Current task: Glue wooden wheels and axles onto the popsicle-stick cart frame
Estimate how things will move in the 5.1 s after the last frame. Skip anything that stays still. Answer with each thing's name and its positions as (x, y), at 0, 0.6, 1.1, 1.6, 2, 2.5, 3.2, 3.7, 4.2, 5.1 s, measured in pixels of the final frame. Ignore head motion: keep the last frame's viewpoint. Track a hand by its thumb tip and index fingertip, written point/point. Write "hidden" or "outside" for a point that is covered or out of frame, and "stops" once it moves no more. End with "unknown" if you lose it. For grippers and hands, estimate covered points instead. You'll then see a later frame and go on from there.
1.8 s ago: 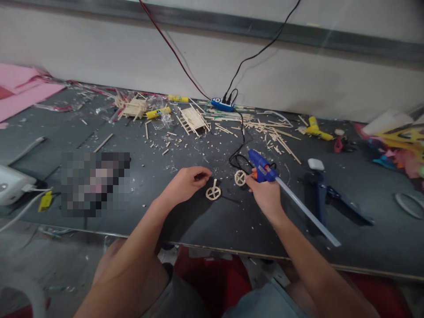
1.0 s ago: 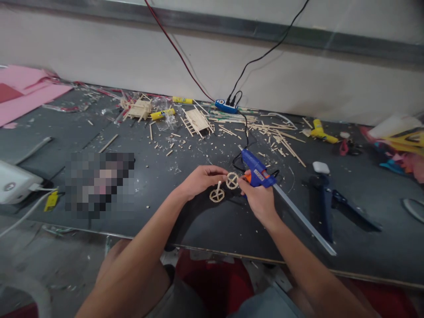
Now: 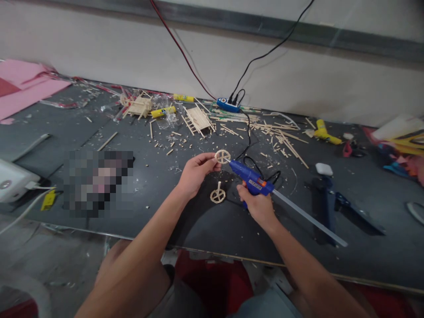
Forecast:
blue hot glue gun: (250, 180) (251, 180) (255, 178) (264, 184) (267, 186) stops
wooden spoked wheel: (223, 156) (223, 156) (219, 154) (212, 159) (211, 162) (217, 171) (220, 177) (218, 176) (219, 181) (218, 184)
left hand: (218, 160)/(220, 157) (218, 160)/(220, 157) (215, 158)/(216, 155) (206, 162)/(208, 159) (204, 169)/(205, 165) (207, 179)/(211, 175) (208, 184)/(215, 180) (205, 184)/(212, 178) (204, 190)/(216, 185) (201, 193)/(217, 188)
right hand: (238, 185)/(241, 190) (239, 185)/(242, 191) (245, 183)/(245, 187) (265, 181)/(257, 183) (277, 189)/(280, 199) (220, 192)/(219, 183) (218, 192)/(216, 185) (218, 190)/(216, 187) stops

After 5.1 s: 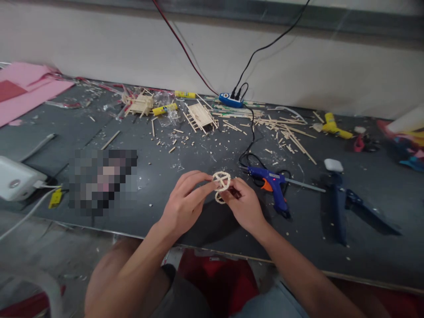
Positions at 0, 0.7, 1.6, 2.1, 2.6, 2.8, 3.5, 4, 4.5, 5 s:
wooden spoked wheel: (221, 181) (224, 189) (225, 187) (229, 185) (240, 180) (247, 179) (235, 190) (233, 194) stops
wooden spoked wheel with axle: (221, 196) (220, 195) (220, 197) (221, 194) (217, 192) (213, 190) (197, 190) (195, 193) stops
left hand: (204, 191)/(220, 186) (204, 196)/(222, 194) (221, 207)/(222, 184) (221, 203)/(226, 190) (217, 201)/(224, 181) (212, 197)/(219, 176) (194, 198)/(209, 178) (195, 200)/(206, 184) (207, 199)/(212, 185) (217, 194)/(222, 196)
right hand: (222, 191)/(218, 187) (236, 185)/(234, 175) (235, 185)/(233, 181) (238, 183)/(237, 181) (246, 180)/(248, 179) (251, 175)/(248, 180) (236, 191)/(233, 180) (234, 196)/(228, 183) stops

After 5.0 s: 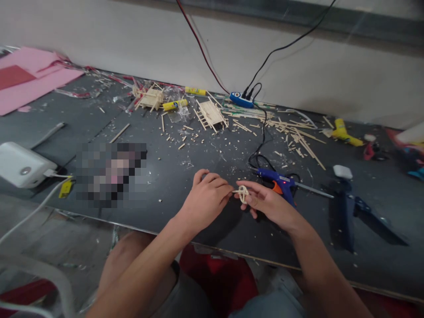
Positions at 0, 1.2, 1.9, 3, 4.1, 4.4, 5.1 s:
left hand: (229, 193)/(234, 195) (230, 193)/(231, 198) (216, 204)/(223, 181) (212, 207)/(215, 185) (227, 191)/(232, 197) (228, 194)/(233, 192) (201, 196)/(209, 184)
right hand: (245, 197)/(237, 184) (243, 198)/(236, 184) (241, 198)/(239, 183) (243, 196)/(239, 192) (243, 198)/(238, 193) stops

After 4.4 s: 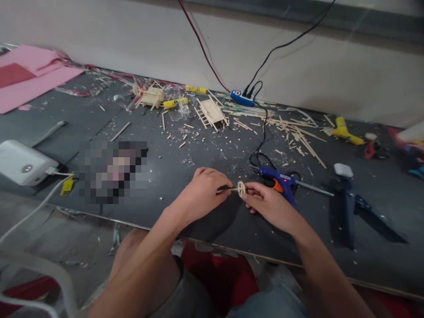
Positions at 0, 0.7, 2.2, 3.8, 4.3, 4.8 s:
left hand: (228, 191)/(234, 190) (202, 194)/(210, 182) (193, 202)/(197, 176) outside/(298, 281) (211, 203)/(197, 174) (207, 201)/(202, 176)
right hand: (243, 196)/(238, 190) (243, 198)/(239, 193) (306, 260)/(295, 249) unknown

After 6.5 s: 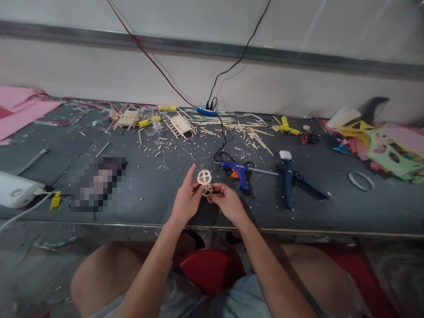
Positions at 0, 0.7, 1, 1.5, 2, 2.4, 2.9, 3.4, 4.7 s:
left hand: (204, 184)/(194, 165) (205, 186)/(208, 186) stops

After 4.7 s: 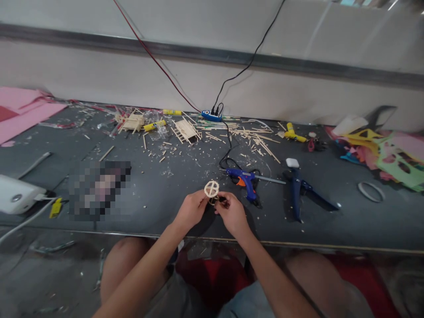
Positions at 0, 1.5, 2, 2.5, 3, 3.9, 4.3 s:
blue hot glue gun: (245, 180) (244, 179) (253, 174) (250, 180) (244, 187) (241, 189) (241, 189)
wooden spoked wheel: (214, 199) (215, 198) (214, 179) (207, 177) (209, 179) stops
wooden spoked wheel with axle: (211, 189) (211, 189) (203, 162) (196, 158) (201, 161) (206, 165) (206, 165)
left hand: (209, 197)/(217, 196) (210, 195)/(217, 195) (208, 174)/(213, 177) (203, 171)/(207, 170) (205, 174)/(207, 172) (208, 177)/(210, 176) (208, 177)/(210, 176)
right hand: (217, 202)/(215, 196) (244, 183)/(252, 179) (247, 180)/(244, 178) (246, 187)/(241, 184) (236, 192)/(235, 196) (233, 195)/(236, 203) (234, 195)/(237, 205)

